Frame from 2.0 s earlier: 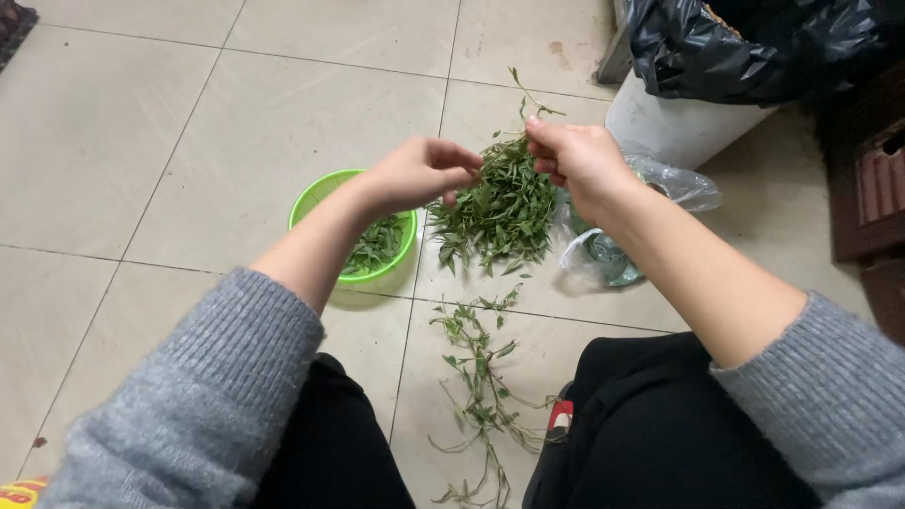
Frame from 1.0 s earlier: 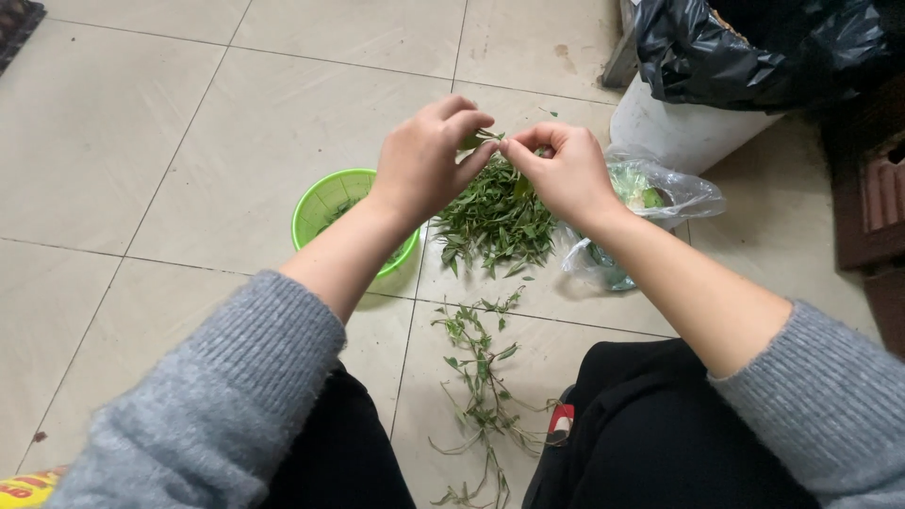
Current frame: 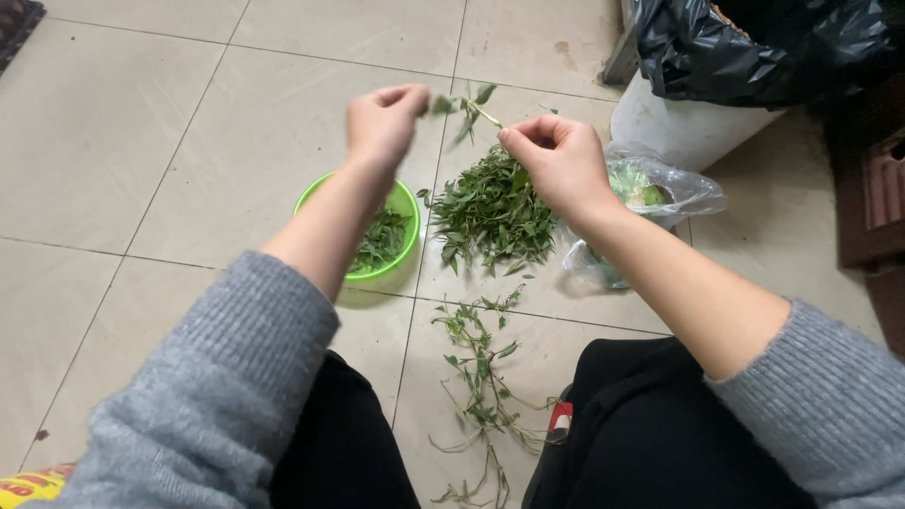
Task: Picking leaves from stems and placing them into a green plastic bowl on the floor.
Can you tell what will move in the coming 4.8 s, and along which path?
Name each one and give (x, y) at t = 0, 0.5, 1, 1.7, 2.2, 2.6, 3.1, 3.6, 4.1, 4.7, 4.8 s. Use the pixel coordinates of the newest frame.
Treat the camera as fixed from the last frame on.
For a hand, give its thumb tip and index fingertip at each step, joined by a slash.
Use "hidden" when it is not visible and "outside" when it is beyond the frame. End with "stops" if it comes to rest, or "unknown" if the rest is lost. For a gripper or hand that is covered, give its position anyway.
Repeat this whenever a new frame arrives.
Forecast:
thin leafy herb sprig: (491, 119) (493, 149) (486, 150) (476, 149) (480, 150) (476, 154) (475, 152) (482, 140) (482, 160) (473, 159) hidden
left hand: (431, 97)/(429, 98) (453, 149)/(467, 140) (447, 147)/(451, 151) (442, 127)/(445, 130) (375, 142)/(353, 109) (433, 147)/(435, 136) (378, 127)/(383, 116) (434, 151)/(439, 146) (466, 165)/(473, 158) (441, 130)/(448, 130) (415, 121)/(421, 124)
right hand: (507, 138)/(503, 140) (502, 154)/(509, 156) (505, 144)/(511, 148) (490, 163)/(494, 164) (506, 162)/(507, 159) (499, 163)/(498, 161) (501, 162)/(499, 162) (517, 160)/(509, 140) (502, 163)/(498, 161) (496, 163)/(497, 168) (496, 188)/(498, 189)

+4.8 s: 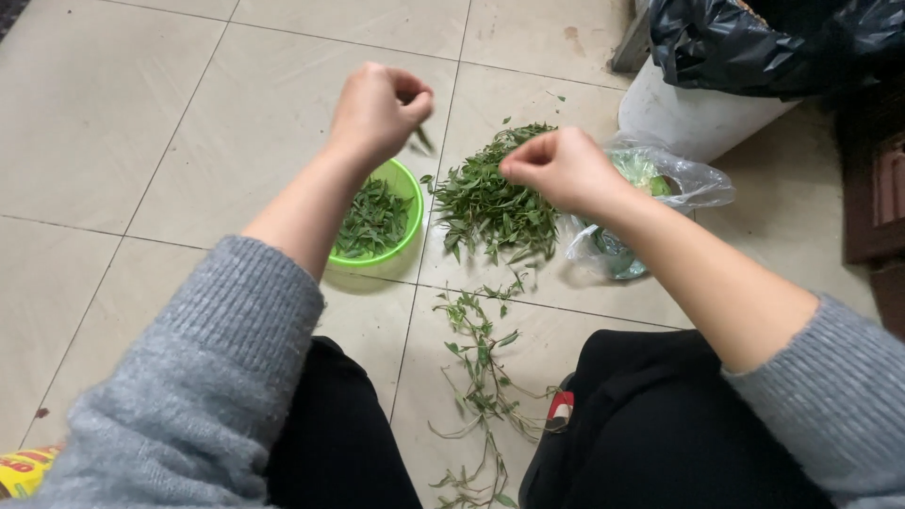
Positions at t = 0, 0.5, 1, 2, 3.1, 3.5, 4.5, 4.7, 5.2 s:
long branching leafy herb stem: hidden hidden hidden hidden (495, 133) (453, 134) (502, 134) (502, 131) (514, 131)
left hand: (424, 101)/(430, 105) (368, 172)/(362, 162) (345, 178)/(340, 193) (360, 183)/(344, 161) (424, 124)/(423, 121) (460, 120)/(455, 108) (475, 134)/(473, 132) (475, 144)/(468, 139) (485, 144)/(493, 134)
right hand: (506, 172)/(508, 174) (566, 244)/(578, 239) (439, 235)/(434, 231) (419, 158)/(417, 154) (505, 126)/(502, 134) (466, 168)/(467, 163) (538, 136)/(540, 135) (538, 132)/(539, 134) (542, 135)/(545, 141)

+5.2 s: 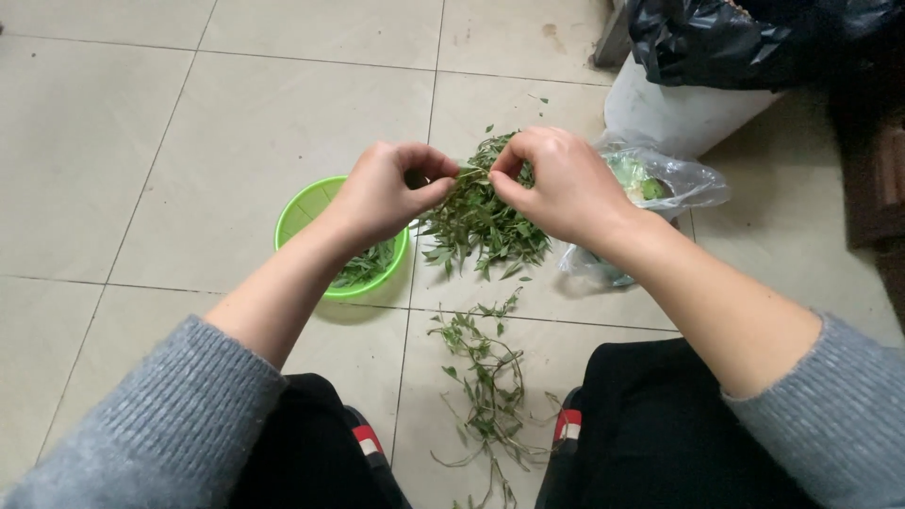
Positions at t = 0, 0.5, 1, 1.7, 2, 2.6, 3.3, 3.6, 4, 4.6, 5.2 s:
long branching leafy herb stem: (472, 175) (475, 180) (466, 196) (455, 201) (461, 198) (457, 198) (454, 196) (452, 199) (454, 197) (473, 176) (468, 183)
left hand: (444, 191)/(452, 179) (444, 194)/(448, 183) (456, 191)/(449, 192) (445, 157)/(450, 156) (428, 197)/(446, 186) (393, 169)/(396, 163) (425, 201)/(431, 196) (424, 202)/(425, 200) (391, 164)/(392, 166) (453, 200)/(457, 197) (449, 200)/(445, 199)
right hand: (501, 179)/(506, 184) (506, 181)/(511, 182) (484, 192)/(493, 195) (484, 187)/(493, 196) (491, 192)/(498, 191) (491, 190)/(496, 192) (492, 186)/(495, 191) (491, 187)/(493, 188) (491, 186)/(493, 187) (500, 183)/(498, 182) (492, 181)/(495, 179)

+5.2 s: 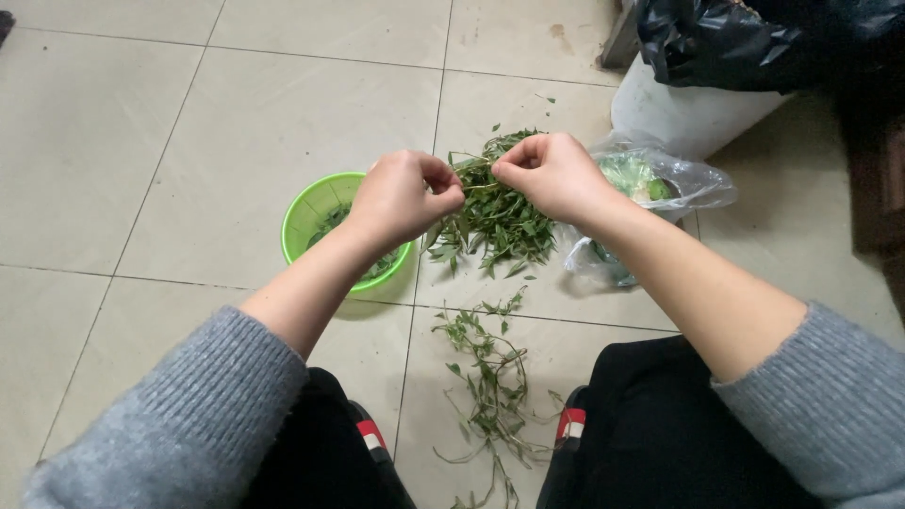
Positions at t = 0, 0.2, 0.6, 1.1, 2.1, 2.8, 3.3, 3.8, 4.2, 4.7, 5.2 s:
long branching leafy herb stem: (475, 178) (472, 175) (471, 172) (471, 171) (468, 171) (457, 170) (475, 195) (478, 179) (463, 167) (483, 151) (507, 154)
left hand: (457, 195)/(452, 194) (452, 187)/(451, 189) (346, 163)/(350, 151) (446, 186)/(449, 179) (427, 178)/(427, 179) (376, 138)/(369, 139) (356, 162)/(364, 155) (452, 214)/(461, 214) (459, 203)/(454, 204) (444, 165)/(444, 165) (364, 169)/(359, 167)
right hand: (499, 176)/(502, 175) (495, 173)/(498, 174) (510, 171)/(509, 170) (502, 165)/(501, 166) (515, 171)/(510, 175) (499, 171)/(497, 171) (502, 175)/(499, 173) (488, 154)/(491, 153) (479, 143)/(490, 155) (485, 138)/(486, 145) (504, 131)/(508, 141)

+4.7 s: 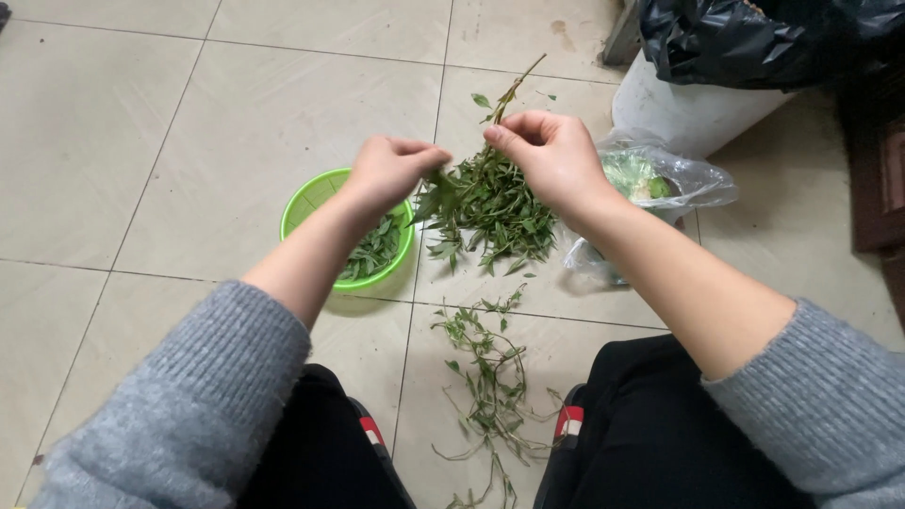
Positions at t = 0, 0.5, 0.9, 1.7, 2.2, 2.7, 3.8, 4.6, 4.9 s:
long branching leafy herb stem: (485, 146) (509, 149) (504, 149) (498, 130) (540, 106) (559, 94) (591, 99) (637, 167) (599, 177)
left hand: (446, 160)/(446, 160) (365, 163)/(360, 162) (474, 179)/(482, 161) (418, 140)/(422, 148) (357, 176)/(356, 176) (403, 179)/(400, 180) (528, 263)/(527, 264) (542, 148)/(537, 144) (560, 117)/(541, 116)
right hand: (487, 132)/(487, 140) (506, 125)/(510, 136) (509, 115)/(514, 132) (507, 113)/(500, 130) (533, 100)/(538, 116) (563, 95)/(568, 101) (590, 106)/(593, 112) (634, 127)/(627, 136) (557, 133)/(556, 153)

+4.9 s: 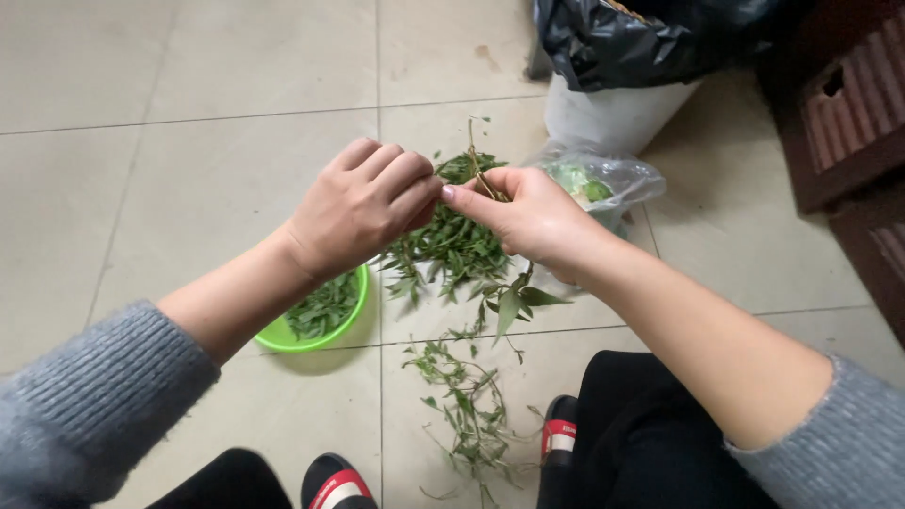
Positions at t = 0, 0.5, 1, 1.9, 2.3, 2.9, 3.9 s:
long branching leafy herb stem: (501, 226) (474, 259) (455, 267) (376, 218) (350, 225) (339, 222) (319, 219)
left hand: (441, 183)/(426, 183) (289, 205)/(286, 210) (260, 241)/(259, 241) (367, 243)/(380, 231) (345, 223)/(354, 213) (339, 216)/(343, 210) (322, 212)/(313, 213)
right hand: (448, 194)/(458, 207) (421, 281)/(433, 269) (405, 285)/(405, 269) (390, 179)/(392, 186) (351, 225)/(355, 210) (347, 226)/(347, 223) (330, 176)/(335, 208)

